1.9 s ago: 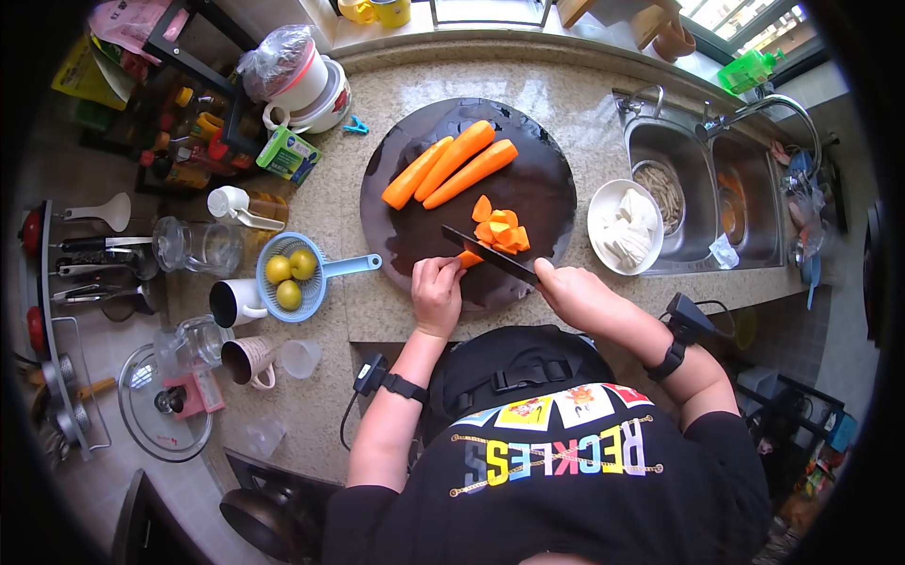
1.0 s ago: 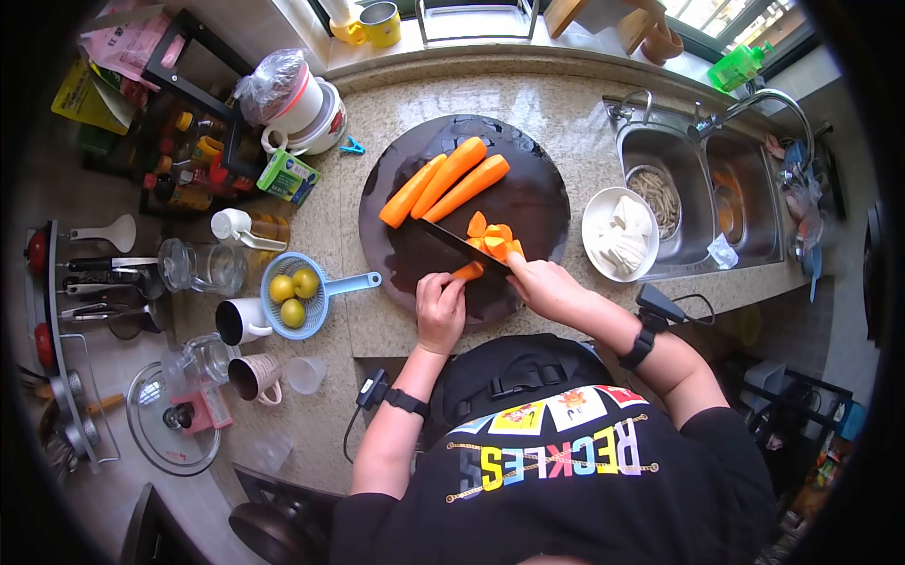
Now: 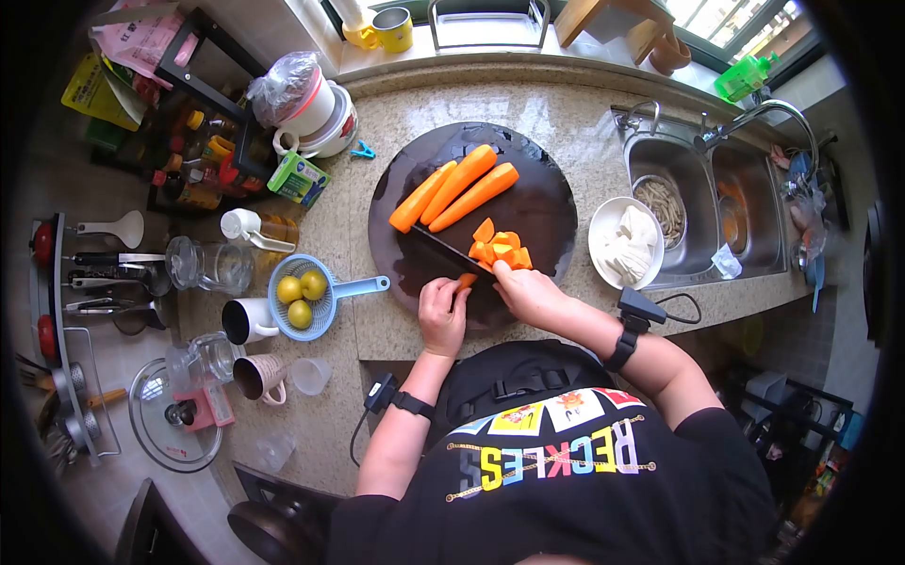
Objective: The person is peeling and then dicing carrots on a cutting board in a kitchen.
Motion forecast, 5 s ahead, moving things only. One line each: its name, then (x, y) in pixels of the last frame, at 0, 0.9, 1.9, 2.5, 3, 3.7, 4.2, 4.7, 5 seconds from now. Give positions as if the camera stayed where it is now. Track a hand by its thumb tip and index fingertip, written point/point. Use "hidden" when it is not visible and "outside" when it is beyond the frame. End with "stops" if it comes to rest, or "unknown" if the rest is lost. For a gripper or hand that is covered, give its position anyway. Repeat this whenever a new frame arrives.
black kitchen knife: (460, 257) (460, 266) (537, 276) (520, 262) (512, 240) (520, 268) (473, 244) (488, 246) (504, 268)
long peeled carrot: (477, 195) (477, 195) (485, 188) (447, 218) (462, 270) (457, 281) (458, 277) (457, 281) (459, 289)
pile of carrot chunks: (501, 247) (501, 247) (514, 238) (508, 233) (511, 215) stops
left hand: (462, 284)/(457, 279) (456, 283)/(452, 279) (482, 200)/(473, 182) (446, 237)/(429, 219) (459, 284)/(449, 261) (469, 288)/(456, 264) (469, 285)/(457, 262) (471, 291)/(458, 270) (473, 295)/(461, 279)
right hand: (500, 284)/(508, 274) (512, 302)/(512, 291) (578, 304)/(586, 294) (562, 280)/(569, 270) (552, 264)/(559, 254) (570, 291)/(575, 283) (522, 268)/(522, 259) (527, 275)/(537, 265) (548, 296)/(557, 286)

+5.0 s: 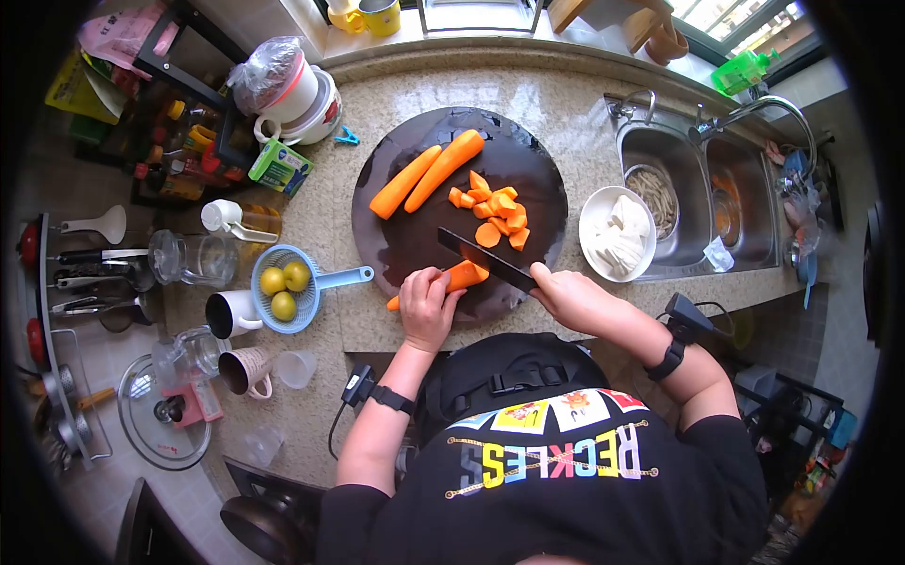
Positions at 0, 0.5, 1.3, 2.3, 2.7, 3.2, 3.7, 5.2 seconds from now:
black kitchen knife: (491, 261) (448, 248) (492, 269) (475, 244) (487, 268) (440, 247) (472, 234) (479, 242)
left hand: (459, 288)/(447, 272) (458, 288)/(448, 275) (461, 289)/(450, 273) (464, 274)/(452, 255) (458, 283)/(447, 270) (458, 281)/(445, 270) (464, 270)/(453, 248) (466, 287)/(452, 268)
right hand: (536, 290)/(546, 279) (498, 278)/(498, 264) (535, 297)/(544, 286) (514, 274)/(523, 262) (532, 297)/(542, 286) (491, 276)/(491, 263) (507, 267)/(519, 256) (513, 273)/(525, 263)

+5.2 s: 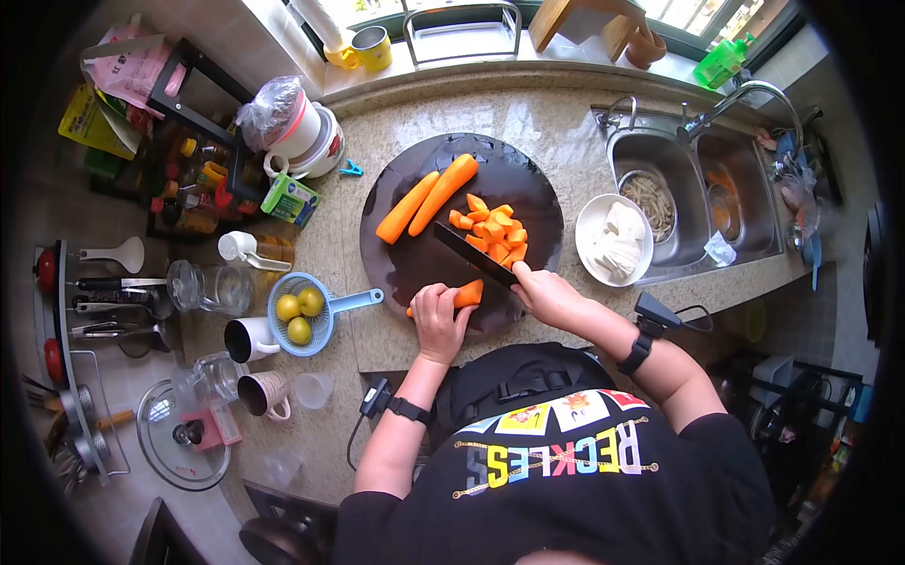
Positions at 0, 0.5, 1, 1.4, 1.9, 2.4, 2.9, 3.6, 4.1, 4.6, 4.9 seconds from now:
black kitchen knife: (479, 258) (491, 289) (452, 268) (483, 259) (486, 284) (451, 267) (479, 264) (453, 270) (472, 253) (488, 279) (479, 284)
long peeled carrot: (452, 298) (452, 298) (453, 298) (458, 287) (456, 291) (455, 293) (460, 293) (454, 295) (461, 275) (460, 289) (459, 291)
left hand: (470, 302)/(456, 284) (461, 305)/(448, 290) (462, 302)/(449, 290) (469, 295)/(454, 281) (460, 297)/(448, 288) (462, 296)/(449, 285) (463, 299)/(450, 285) (459, 299)/(449, 292) (464, 283)/(460, 271) (454, 295)/(450, 284) (452, 298)/(451, 290)
right hand: (514, 285)/(524, 275) (532, 314)/(541, 304) (491, 297)/(498, 285) (516, 288)/(526, 278) (532, 308)/(537, 298) (490, 290)/(495, 279) (515, 292)/(525, 281) (487, 297)/(497, 287) (506, 280)/(516, 269) (527, 302)/(536, 290) (532, 309)/(530, 297)

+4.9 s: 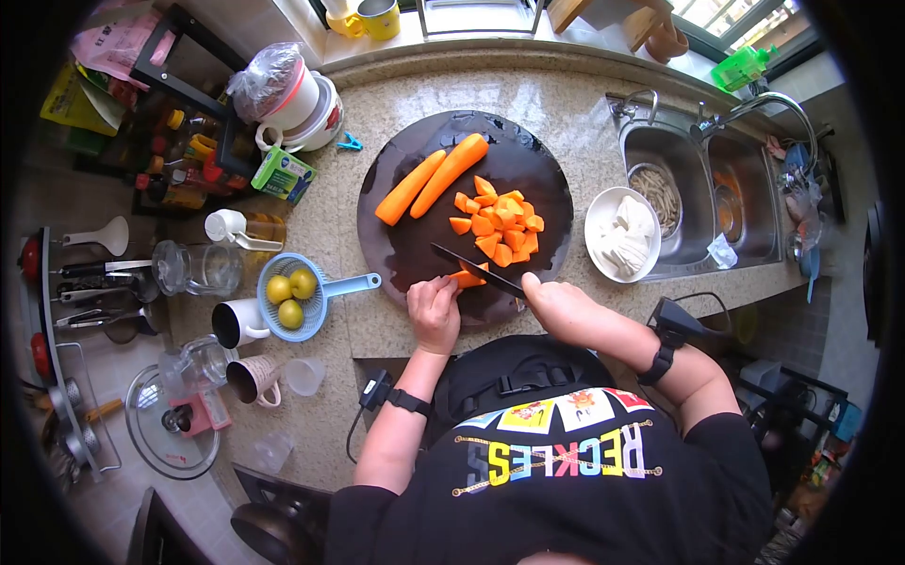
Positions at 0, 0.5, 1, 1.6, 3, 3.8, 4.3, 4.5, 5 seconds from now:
black kitchen knife: (485, 274) (460, 253) (484, 250) (484, 261) (477, 268) (463, 247) (471, 254) (475, 257) (489, 273)
long peeled carrot: (462, 280) (462, 280) (465, 274) (459, 273) (453, 273) (459, 278) (479, 289) (473, 283) (469, 282)
left hand: (454, 286)/(454, 278) (456, 285)/(454, 277) (455, 282)/(452, 268) (453, 282)/(453, 273) (444, 278)/(444, 271) (463, 284)/(452, 266) (475, 291)/(472, 276) (471, 289)/(465, 280) (465, 287)/(461, 280)
right hand: (539, 303)/(538, 290) (503, 281)/(508, 269) (519, 284)/(531, 273) (523, 292)/(533, 279) (518, 296)/(529, 286) (498, 277)/(510, 265) (506, 281)/(516, 270) (512, 286)/(522, 274) (531, 302)/(540, 291)

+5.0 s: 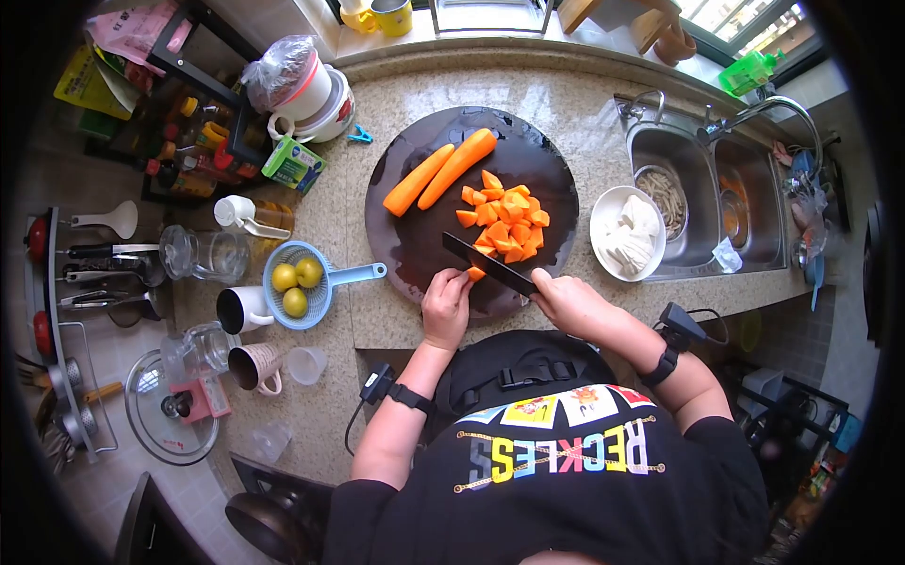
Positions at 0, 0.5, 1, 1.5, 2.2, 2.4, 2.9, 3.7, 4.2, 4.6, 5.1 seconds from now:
black kitchen knife: (493, 266) (464, 251) (512, 210) (520, 276) (507, 259) (504, 255) (498, 240) (496, 235) (502, 254) (472, 235) (480, 238)
long peeled carrot: (474, 274) (472, 274) (475, 248) hidden hidden hidden hidden hidden hidden hidden hidden
thick peeled carrot: (457, 165) (457, 165) (457, 165) (464, 159) (468, 168) (468, 152) (433, 232) (451, 271) stops
left hand: (469, 279)/(466, 272) (466, 278)/(466, 270) (472, 244)/(467, 239) (468, 170)/(456, 147) (477, 172)/(469, 150) (474, 158)/(458, 134) (440, 243)/(425, 214) (465, 279)/(450, 255) stops
right hand: (535, 295)/(544, 284) (504, 284)/(512, 275) (541, 250)/(554, 240) (561, 297)/(569, 287) (549, 278)/(557, 266) (547, 271)/(554, 259) (535, 259)/(542, 246) (535, 260)/(545, 251) (551, 277)/(561, 266) (516, 261)/(525, 252) (518, 265)/(529, 255)

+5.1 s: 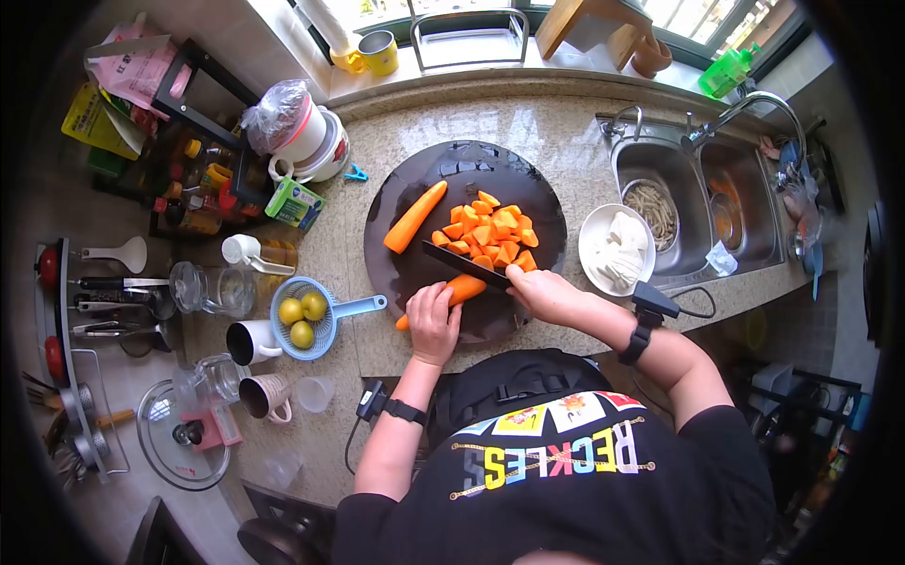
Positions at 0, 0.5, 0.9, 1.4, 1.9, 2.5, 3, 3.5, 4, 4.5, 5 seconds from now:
black kitchen knife: (472, 267) (498, 291) (495, 292) (461, 273) (484, 279) (464, 282) (474, 262) (488, 284) (466, 281) (467, 258) (485, 285)
right hand: (509, 290)/(520, 279) (542, 310)/(551, 298) (549, 308)/(551, 299) (501, 292)/(510, 282) (524, 305)/(534, 293) (513, 305)/(511, 297) (508, 290)/(519, 279) (529, 311)/(538, 300) (510, 305)/(513, 297) (503, 285)/(513, 274) (527, 311)/(537, 298)

